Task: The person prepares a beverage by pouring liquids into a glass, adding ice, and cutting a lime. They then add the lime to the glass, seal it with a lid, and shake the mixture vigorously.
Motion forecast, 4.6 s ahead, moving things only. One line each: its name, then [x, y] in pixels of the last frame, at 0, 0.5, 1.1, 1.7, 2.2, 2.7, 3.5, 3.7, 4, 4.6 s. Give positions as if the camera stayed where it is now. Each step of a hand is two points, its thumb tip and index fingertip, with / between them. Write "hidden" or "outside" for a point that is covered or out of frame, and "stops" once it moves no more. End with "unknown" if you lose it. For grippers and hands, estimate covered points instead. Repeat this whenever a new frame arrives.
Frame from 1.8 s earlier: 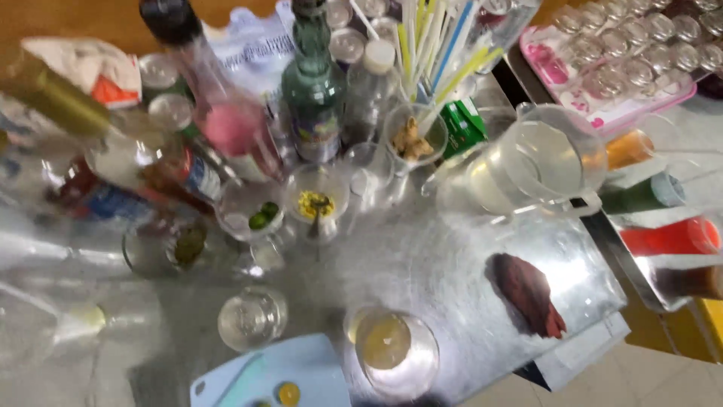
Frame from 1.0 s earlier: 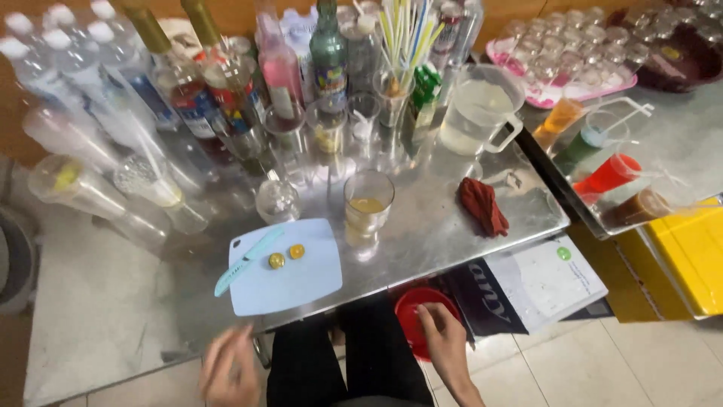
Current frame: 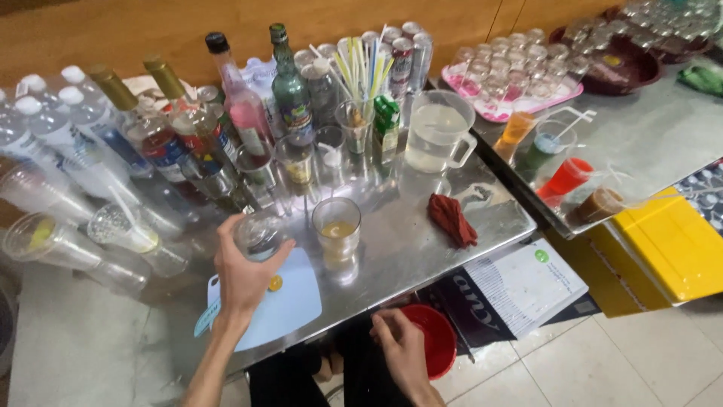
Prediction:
clear domed shaker strainer lid: [260, 234] [339, 210] [339, 213] [343, 211] [341, 206] [335, 208] [336, 212] stops
lime half: [275, 283] [275, 283] [275, 283] [273, 283] [297, 242] [328, 188] [326, 191] [325, 192] [324, 194] hidden
left hand: [290, 246]/[245, 215] [361, 226]/[343, 189] [357, 222]/[335, 196] [363, 225]/[339, 195] [361, 222]/[339, 193] [361, 227]/[316, 187] stops
right hand: [374, 318]/[371, 320] [378, 335]/[374, 335] [381, 317]/[377, 322] [297, 325]/[296, 294] [304, 317]/[307, 299] [322, 199]/[317, 183] [327, 198]/[326, 198] [322, 205]/[340, 199] [337, 202]/[332, 201] [342, 191]/[338, 194]

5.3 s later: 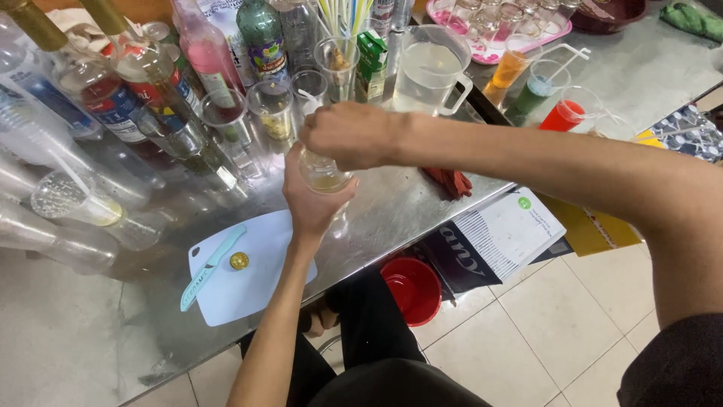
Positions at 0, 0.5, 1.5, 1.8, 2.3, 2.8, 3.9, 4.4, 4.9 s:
clear domed shaker strainer lid: [324, 168] [324, 167] [322, 162] [324, 161] [313, 154] [321, 149] [324, 158] [334, 159] [334, 159]
left hand: [355, 182]/[304, 139] [359, 174]/[308, 137] [358, 171]/[313, 137] [360, 175]/[306, 134] [367, 177]/[306, 147] [350, 187]/[313, 168] [369, 199]/[309, 154] [205, 273]/[198, 265] [203, 289]/[192, 279]
right hand: [338, 149]/[334, 146] [314, 156]/[340, 152] [437, 297]/[432, 296] [453, 253]/[446, 262] [288, 196]/[306, 105] [305, 161]/[306, 128] [301, 179]/[311, 130] [404, 244]/[407, 232] [375, 259]/[374, 255]

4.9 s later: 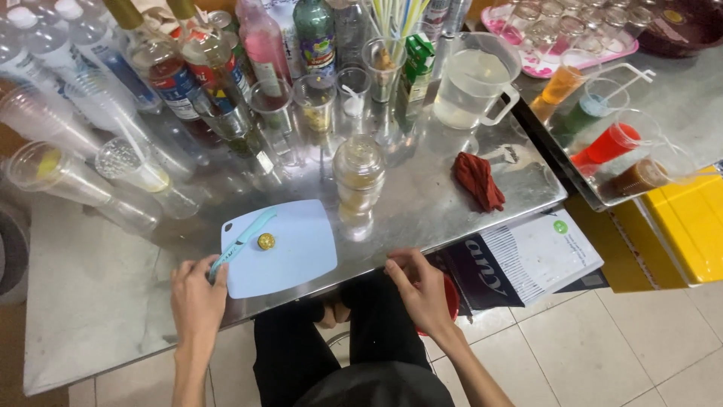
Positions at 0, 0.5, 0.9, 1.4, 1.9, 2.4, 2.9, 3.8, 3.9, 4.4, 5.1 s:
lime half: [265, 241] [265, 241] [264, 241] [315, 226] [369, 136] [353, 146] [357, 148] [354, 151] stops
left hand: [223, 268]/[215, 257] [227, 267]/[219, 261] [271, 249]/[267, 226] [329, 235]/[325, 216] [382, 141]/[379, 123] [379, 180]/[349, 137] [380, 181]/[349, 138] [384, 183]/[350, 137] [386, 183]/[353, 138] [381, 181]/[349, 136] [382, 182]/[348, 138]
right hand: [388, 264]/[387, 260] [379, 267]/[378, 265] [289, 288]/[290, 268] [344, 227]/[325, 227] [380, 131]/[367, 116] [353, 154]/[356, 142] [365, 155]/[363, 151] [357, 154]/[362, 152] [357, 153]/[360, 153] [355, 148]/[357, 148] [357, 156]/[363, 153]

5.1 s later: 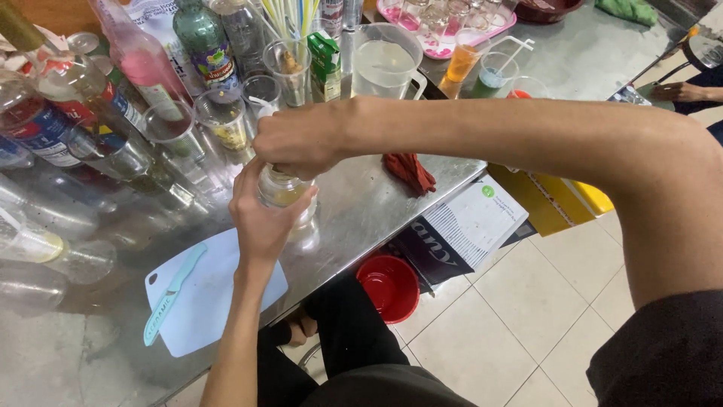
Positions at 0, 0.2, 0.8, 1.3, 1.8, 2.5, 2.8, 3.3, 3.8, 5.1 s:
lime half: [278, 168] [277, 167] [275, 163] [276, 165] [277, 168] [275, 166] [275, 166] [322, 174] [377, 182] hidden
left hand: [314, 190]/[266, 152] [314, 190]/[268, 152] [316, 188]/[266, 150] [317, 188]/[269, 152] [315, 189]/[267, 152] [314, 187]/[269, 152] [316, 188]/[268, 153] [313, 187]/[268, 150] [312, 186]/[272, 152] [325, 207]/[268, 170]
right hand: [281, 169]/[287, 164] [278, 163]/[288, 163] [280, 169]/[278, 162] [282, 175]/[283, 167] [282, 171]/[288, 163] [279, 163]/[287, 158] [275, 160]/[289, 160] [282, 160]/[287, 160] [377, 176]/[368, 178] [314, 189]/[333, 146]

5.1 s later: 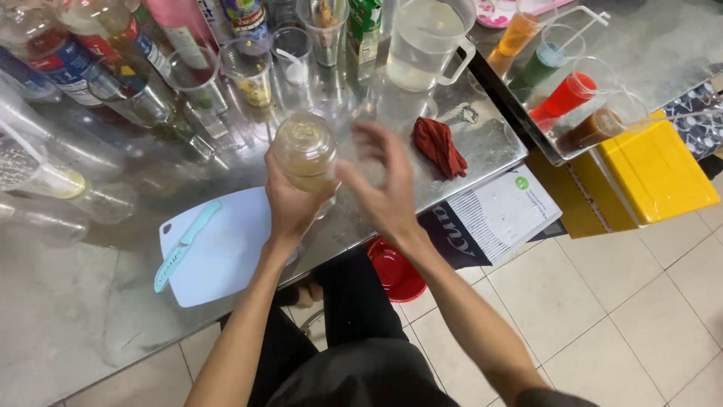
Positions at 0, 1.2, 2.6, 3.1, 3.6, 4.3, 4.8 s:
clear shaker cup: [307, 170] [308, 174] [315, 174] [315, 174] [309, 169] [306, 184] [271, 244]
clear domed shaker strainer lid: [304, 142] [310, 152] [312, 150] [312, 150] [305, 152] [302, 151] [303, 346]
small clear shaker cap: hidden hidden [212, 125] [289, 106] [306, 133] [301, 136] hidden
left hand: [342, 183]/[286, 135] [348, 199]/[298, 127] [215, 123]/[206, 167] [296, 125]/[272, 103] [335, 174]/[284, 110] [290, 181]/[326, 197] [229, 208]/[245, 205]
right hand: [331, 163]/[357, 118] [288, 180]/[293, 130] [391, 220]/[417, 199] [300, 75]/[286, 50] [316, 139]/[303, 118] [288, 184]/[309, 119] [320, 200]/[302, 168]

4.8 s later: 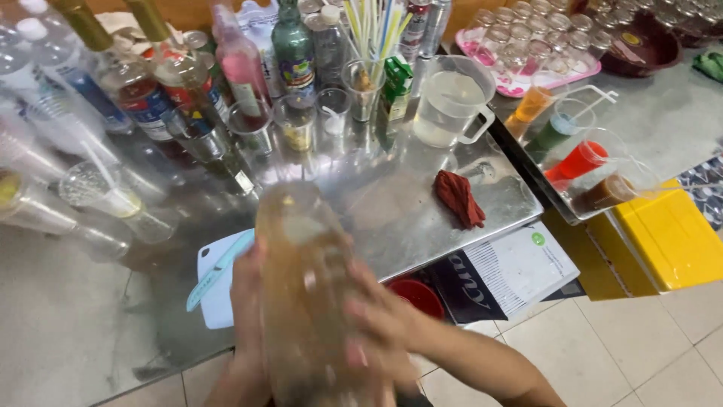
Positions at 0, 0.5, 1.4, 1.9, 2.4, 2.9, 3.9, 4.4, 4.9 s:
clear shaker cup: [303, 271] [263, 184] [245, 155] [241, 166] [258, 190] [275, 198] [238, 158] [248, 163] [223, 165]
clear domed shaker strainer lid: [322, 373] [276, 221] [244, 143] [247, 179] [273, 240] [289, 298] [248, 215] [258, 168] [223, 155]
small clear shaker cap: hidden hidden [238, 141] [248, 185] [279, 265] [302, 352] [253, 241] [265, 173] [218, 154]
left hand: [273, 234]/[284, 234] [211, 141]/[253, 144] [207, 128]/[241, 137] [206, 111]/[245, 119] [217, 135]/[268, 146] [232, 137]/[285, 147] [191, 138]/[237, 133] [219, 116]/[247, 124] [186, 127]/[236, 129]
right hand: [355, 233]/[341, 205] [278, 247]/[290, 170] [212, 198]/[237, 146] [251, 198]/[249, 119] [269, 261]/[287, 171] [288, 243]/[289, 200] [260, 209]/[271, 185] [285, 188]/[272, 166] [203, 210]/[217, 142]

